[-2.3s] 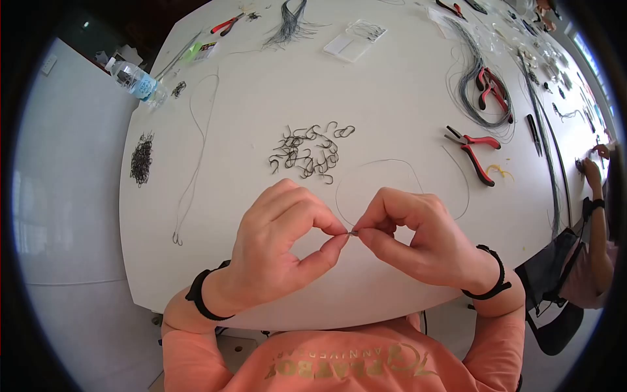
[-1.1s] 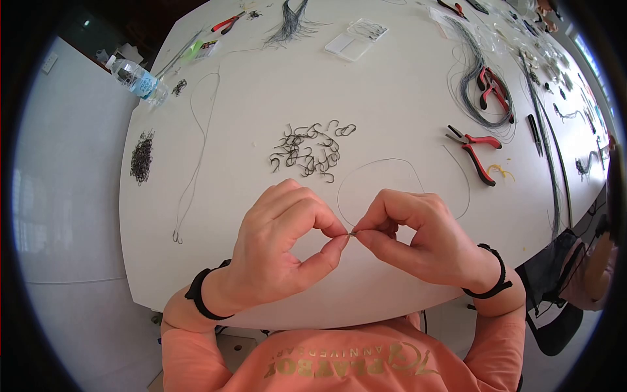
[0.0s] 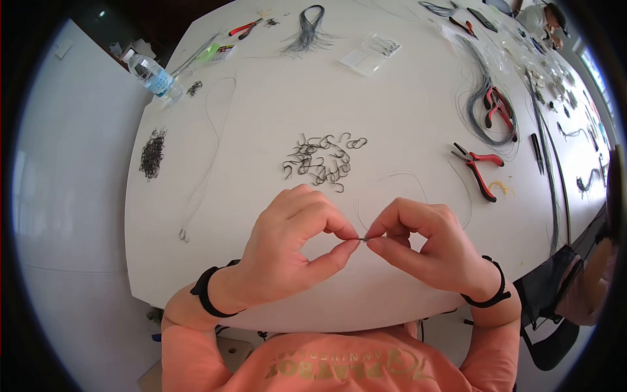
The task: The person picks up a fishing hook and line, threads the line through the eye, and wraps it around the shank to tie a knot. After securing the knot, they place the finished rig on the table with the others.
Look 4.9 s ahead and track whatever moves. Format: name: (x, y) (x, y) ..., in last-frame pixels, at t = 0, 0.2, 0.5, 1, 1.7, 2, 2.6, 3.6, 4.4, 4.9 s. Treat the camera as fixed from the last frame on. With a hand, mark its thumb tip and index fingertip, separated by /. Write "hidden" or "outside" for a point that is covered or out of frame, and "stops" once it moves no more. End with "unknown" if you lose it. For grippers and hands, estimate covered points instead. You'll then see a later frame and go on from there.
fishing hook tied with gray line: (378, 182) (383, 181) (394, 183) (262, 199) (214, 170) (216, 159) stops
strand of gray fishing line: hidden hidden hidden hidden hidden hidden hidden (462, 119) (413, 168) (371, 280)
left hand: (342, 239)/(341, 236) (354, 246)/(355, 236) (343, 250)/(334, 254) (165, 244)/(162, 247) (174, 236)/(174, 238) (168, 239)/(168, 242) (283, 318)/(284, 302) (331, 275)/(332, 261) (356, 260)/(362, 254) (273, 226)/(273, 223)
right hand: (376, 246)/(378, 239) (375, 251)/(380, 246) (391, 250)/(392, 249) (445, 120)/(451, 122) (247, 93)/(216, 67) (313, 136)/(286, 120) (502, 141)/(499, 133) (475, 124)/(480, 124) (417, 262)/(421, 256) (434, 317)/(437, 309)

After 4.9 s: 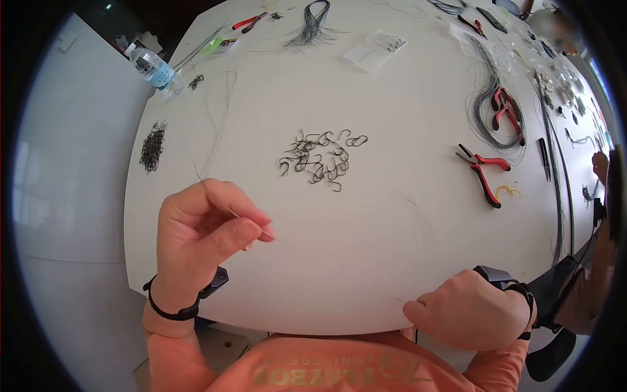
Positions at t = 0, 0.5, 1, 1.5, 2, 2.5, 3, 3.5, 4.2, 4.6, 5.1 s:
strand of gray fishing line: (362, 286) (382, 254) (414, 286) (445, 192) (456, 189) (477, 201) (478, 202) (478, 201) (480, 206) (428, 288) (408, 283)
left hand: (257, 228)/(259, 224) (308, 235)/(308, 237) (367, 310)/(355, 304) (358, 271)/(370, 238) (354, 250)/(357, 236) (358, 241)/(369, 230) (362, 239)/(364, 232) (360, 233)/(357, 233) (357, 236)/(354, 238) (350, 297)/(343, 293) (346, 283)/(341, 278)
right hand: (428, 326)/(432, 318) (425, 250)/(437, 223) (397, 263)/(387, 245) (391, 253)/(387, 249) (389, 233)/(392, 220) (389, 233)/(403, 239) (382, 238)/(399, 244) (388, 237)/(402, 241) (388, 244)/(400, 240) (371, 139)/(374, 133) (362, 140)/(368, 139)

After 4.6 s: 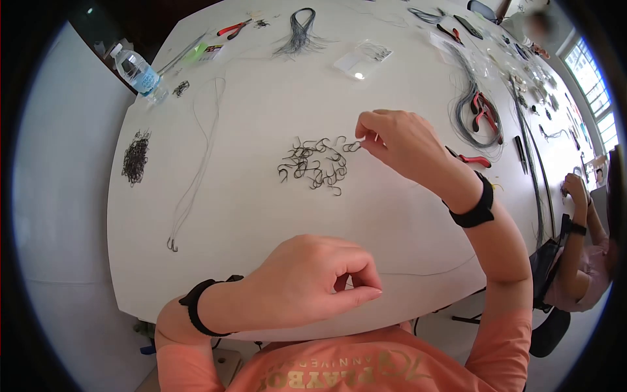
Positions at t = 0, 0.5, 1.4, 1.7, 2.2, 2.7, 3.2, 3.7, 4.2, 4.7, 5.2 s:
strand of gray fishing line: (441, 272) (426, 270) (420, 243) (419, 242) (410, 248) (400, 251) (399, 253) (414, 256) (384, 247) (479, 206) (478, 208)
black fishing hook: (353, 147) (348, 151) (373, 192) (382, 193) (383, 188) (369, 224) (371, 222) (376, 205) (371, 212) stops
left hand: (371, 292)/(364, 290) (367, 279)/(362, 275) (338, 213)/(329, 209) (339, 212)/(330, 209) (331, 202)/(324, 199) (349, 203)/(348, 203) (349, 197)/(350, 203) (353, 198)/(353, 200) (359, 209)/(362, 207) (356, 211)/(362, 211) (349, 202)/(364, 208)
right hand: (367, 145)/(370, 139) (360, 145)/(365, 144) (391, 191)/(390, 187) (393, 193)/(397, 189) (393, 190)/(397, 187) (383, 214)/(385, 209) (388, 215)/(387, 209) (391, 204)/(397, 196) (386, 214)/(398, 211) (389, 216)/(400, 217) (396, 224)/(396, 214)

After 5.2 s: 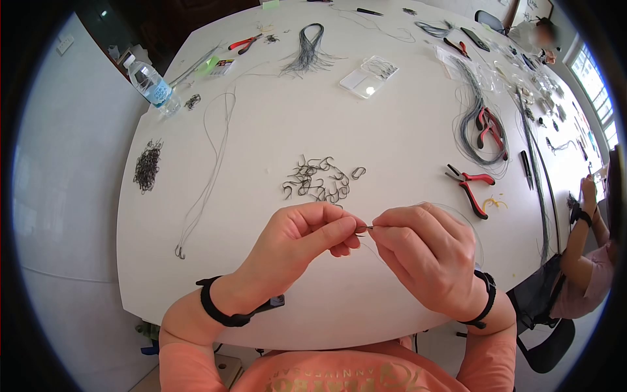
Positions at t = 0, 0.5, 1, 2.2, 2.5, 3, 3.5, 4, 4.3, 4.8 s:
strand of gray fishing line: (472, 229) (471, 230) (471, 230) (480, 244) (480, 245) (429, 279) (449, 280) (445, 282) (416, 277) (411, 275)
black fishing hook: (363, 228) (365, 232) (363, 232) (365, 233) (364, 233) (361, 229) (360, 232) (360, 228) (364, 237) (370, 243)
left hand: (345, 222)/(360, 227) (354, 230)/(365, 230) (355, 235)/(357, 232) (353, 235)/(355, 231) (353, 233)/(355, 229) (351, 233)/(351, 230) (347, 233)/(342, 231) (349, 229)/(344, 229) (353, 236)/(349, 235) (358, 246)/(356, 240)
right hand: (390, 244)/(390, 234) (388, 243)/(388, 235) (383, 244)/(383, 236) (392, 236)/(401, 243) (394, 237)/(403, 241) (416, 221)/(427, 211) (433, 206)/(437, 198) (423, 203)/(427, 199) (400, 228)/(406, 217) (392, 238)/(392, 228)

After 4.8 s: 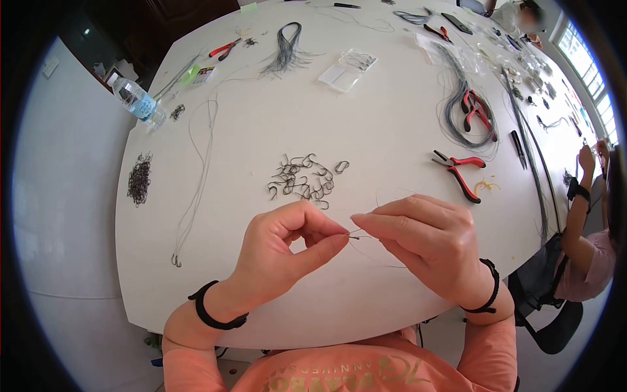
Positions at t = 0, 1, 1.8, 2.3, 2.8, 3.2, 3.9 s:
strand of gray fishing line: (397, 267) (391, 267) (410, 197) (390, 267) (413, 192) stops
right hand: (374, 230)/(371, 220) (363, 246)/(368, 239) (364, 245)/(367, 242) (378, 234)/(375, 211) (378, 233)/(377, 223) (376, 241)/(377, 236) (378, 246)/(373, 240)

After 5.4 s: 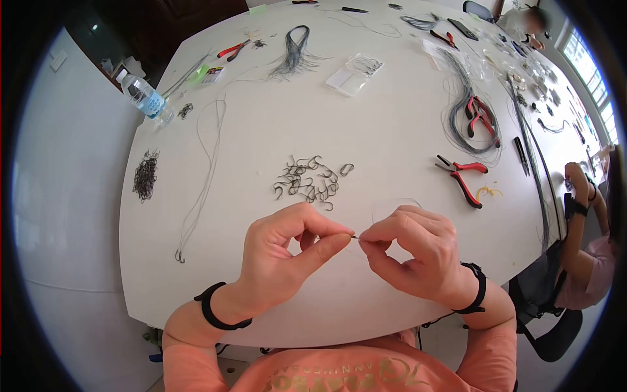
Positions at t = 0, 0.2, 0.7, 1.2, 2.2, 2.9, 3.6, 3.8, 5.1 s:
left hand: (343, 238)/(343, 235) (345, 244)/(345, 241) (348, 246)/(348, 244) (348, 245)/(345, 242) (346, 241)/(342, 237) (343, 239)/(340, 235) (339, 238)/(335, 237) (344, 245)/(345, 247) (348, 251)/(349, 246)
right hand: (366, 241)/(371, 239) (361, 242)/(367, 238) (363, 245)/(370, 242) (371, 247)/(369, 241) (372, 238)/(378, 237) (362, 242)/(364, 238) (374, 258)/(364, 251) (381, 251)/(373, 241) (369, 240)/(370, 241)

